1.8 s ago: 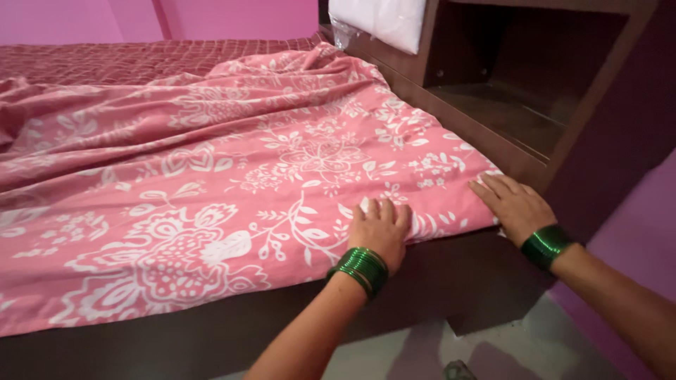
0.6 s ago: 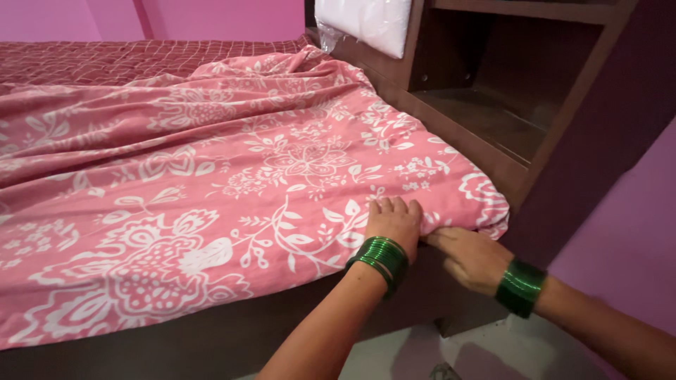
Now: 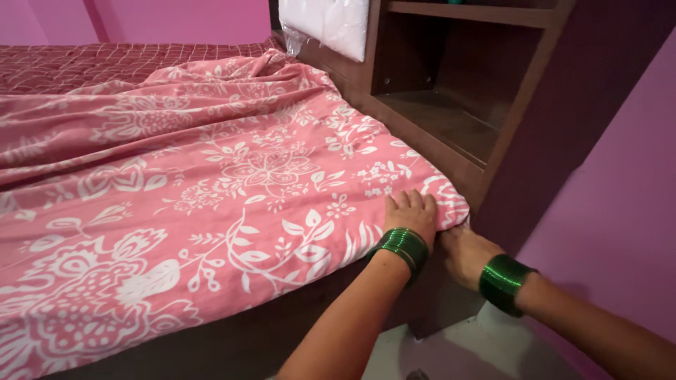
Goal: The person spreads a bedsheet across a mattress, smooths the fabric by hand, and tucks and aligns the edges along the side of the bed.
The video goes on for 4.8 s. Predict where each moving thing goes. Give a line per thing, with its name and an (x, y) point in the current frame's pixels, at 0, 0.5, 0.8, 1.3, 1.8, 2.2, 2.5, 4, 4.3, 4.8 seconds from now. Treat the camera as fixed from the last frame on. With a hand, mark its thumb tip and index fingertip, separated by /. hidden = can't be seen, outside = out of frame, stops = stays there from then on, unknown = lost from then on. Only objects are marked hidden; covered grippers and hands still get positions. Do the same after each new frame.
pink floral bedsheet: (190, 185) (198, 185) (194, 187) (188, 187) (158, 193) (135, 197) (120, 199) (98, 200) (94, 200) (85, 196)
left hand: (426, 222)/(424, 191) (436, 206)/(428, 181) (433, 211)/(426, 187) (427, 242)/(438, 195) (329, 250)/(333, 220) (276, 269)/(278, 227) (257, 279)/(262, 218) (157, 295)/(169, 240) (148, 274)/(154, 222) (113, 306)/(121, 243)
right hand: (451, 259)/(443, 236) (467, 262)/(450, 232) (450, 256)/(450, 254) (455, 258)/(437, 234) (379, 282)/(348, 250) (342, 290)/(314, 261) (307, 303)/(280, 273) (221, 294)/(178, 255) (202, 265)/(158, 235) (191, 286)/(141, 245)

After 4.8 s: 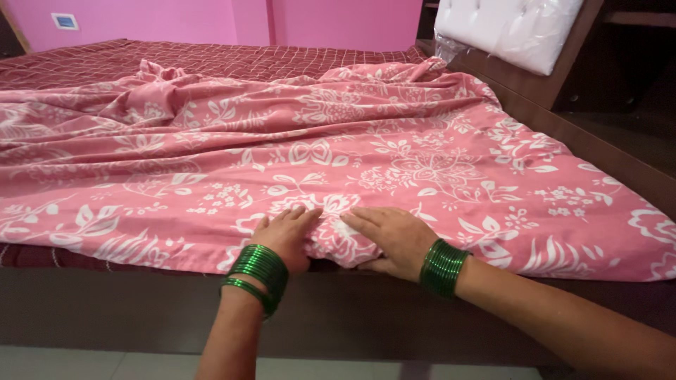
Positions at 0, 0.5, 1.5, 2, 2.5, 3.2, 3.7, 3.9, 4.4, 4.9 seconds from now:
pink floral bedsheet: (312, 164) (313, 166) (312, 166) (319, 166) (322, 164) (252, 165) (216, 167) (204, 169) (209, 172) (215, 170)
left hand: (303, 256)/(318, 208) (296, 232)/(296, 227) (304, 254)/(317, 200) (341, 270)/(346, 211) (339, 266)/(352, 217) (202, 239)/(204, 231) (182, 254)/(184, 253) (180, 269)/(175, 247) (192, 271)/(189, 268) (221, 263)/(223, 247)
right hand: (369, 261)/(345, 214) (352, 235)/(344, 225) (348, 241)/(323, 206) (400, 255)/(370, 222) (403, 277)/(379, 241) (250, 257)/(250, 226) (238, 264)/(246, 251) (238, 271)/(244, 241) (265, 279)/(268, 270) (286, 276)/(275, 257)

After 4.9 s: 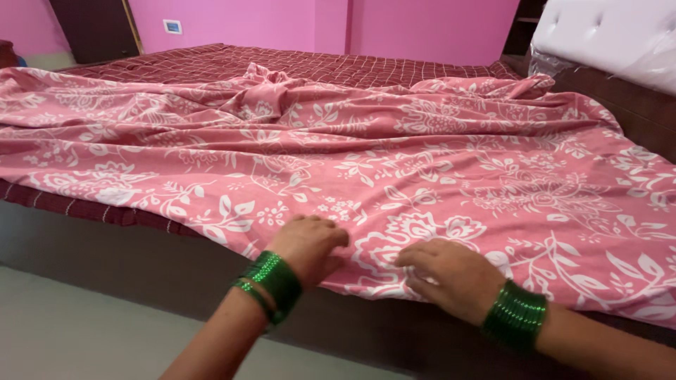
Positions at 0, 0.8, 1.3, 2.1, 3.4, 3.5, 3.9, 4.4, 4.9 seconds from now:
pink floral bedsheet: (346, 174) (363, 168) (363, 170) (390, 175) (351, 173) (343, 172) (295, 166) (274, 168) (280, 168)
left hand: (343, 262)/(343, 247) (378, 249)/(402, 212) (372, 250)/(389, 226) (479, 254)/(453, 219) (378, 231)/(358, 206) (367, 228)/(349, 202) (303, 218)/(292, 187) (297, 221)/(289, 190) (294, 221)/(287, 189)
right hand: (410, 284)/(397, 264) (464, 247)/(435, 216) (507, 282)/(472, 233) (501, 262)/(483, 230) (439, 228)/(428, 206) (419, 230)/(413, 203) (357, 228)/(357, 199) (321, 241)/(327, 210) (316, 246)/(321, 213)

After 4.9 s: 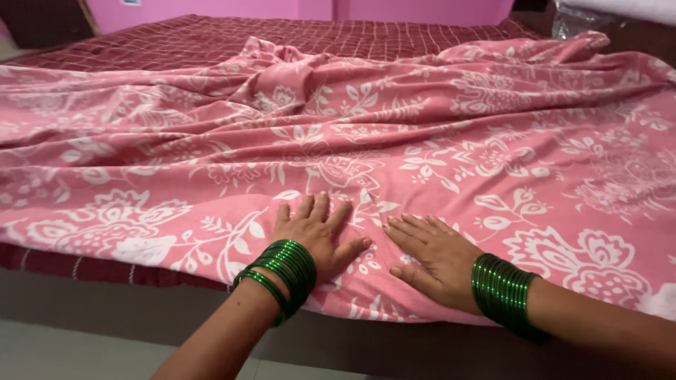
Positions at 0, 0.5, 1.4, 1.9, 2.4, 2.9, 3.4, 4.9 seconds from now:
pink floral bedsheet: (338, 174) (352, 183) (332, 174) (302, 167) (294, 166) (296, 167) (291, 175) (295, 168)
left hand: (367, 242)/(345, 198) (358, 246)/(343, 202) (341, 238)/(334, 221) (302, 252)/(312, 229) (292, 233)/(297, 222) (275, 249)/(288, 220) (232, 268)/(248, 257) (294, 243)/(316, 197)
right hand: (397, 270)/(390, 225) (392, 282)/(365, 233) (376, 279)/(373, 249) (347, 275)/(339, 232) (347, 248)/(349, 220) (338, 247)/(335, 250) (315, 312)/(310, 269) (409, 247)/(377, 198)

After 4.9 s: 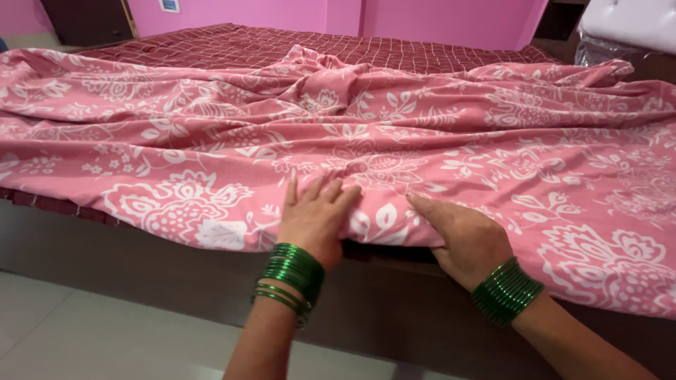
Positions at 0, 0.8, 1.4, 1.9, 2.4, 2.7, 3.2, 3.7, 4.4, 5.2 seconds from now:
pink floral bedsheet: (338, 160) (338, 159) (341, 163) (363, 167) (338, 169) (327, 165) (294, 155) (283, 147) (294, 141) (238, 138)
left hand: (332, 231)/(354, 188) (431, 212)/(416, 169) (393, 208)/(370, 190) (396, 216)/(372, 191) (390, 216)/(369, 191) (391, 218)/(371, 193) (380, 226)/(360, 201) (332, 175)/(313, 163) (319, 185)/(296, 162) (195, 173)/(195, 167)
right hand: (440, 238)/(414, 190) (446, 230)/(435, 202) (404, 209)/(405, 186) (471, 191)/(487, 189) (386, 197)/(381, 181) (388, 198)/(383, 182) (364, 176)/(368, 178) (325, 139)/(329, 140) (300, 157)/(295, 137) (240, 150)/(242, 139)

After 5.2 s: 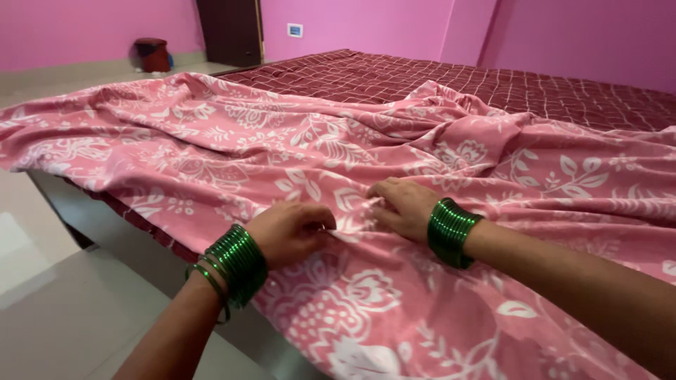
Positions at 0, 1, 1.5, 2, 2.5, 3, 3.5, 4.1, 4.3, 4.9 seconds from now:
pink floral bedsheet: (375, 201) (305, 193) (302, 197) (314, 210) (310, 192) (330, 202) (335, 197) (336, 199) (337, 201) (342, 209)
left hand: (326, 239)/(325, 229) (273, 248)/(282, 241) (287, 257)/(257, 267) (312, 313)/(336, 268) (311, 259)/(334, 214) (260, 261)/(288, 243) (336, 215)/(339, 183) (356, 234)/(347, 206) (345, 247)/(325, 189) (383, 234)/(361, 185)
right hand: (373, 212)/(374, 197) (371, 292)/(371, 288) (321, 320)/(330, 309) (359, 343)/(363, 294) (433, 263)/(386, 190) (397, 373)/(360, 307) (379, 189)/(380, 171) (361, 186)/(367, 184) (367, 140)/(376, 137) (414, 198)/(423, 186)

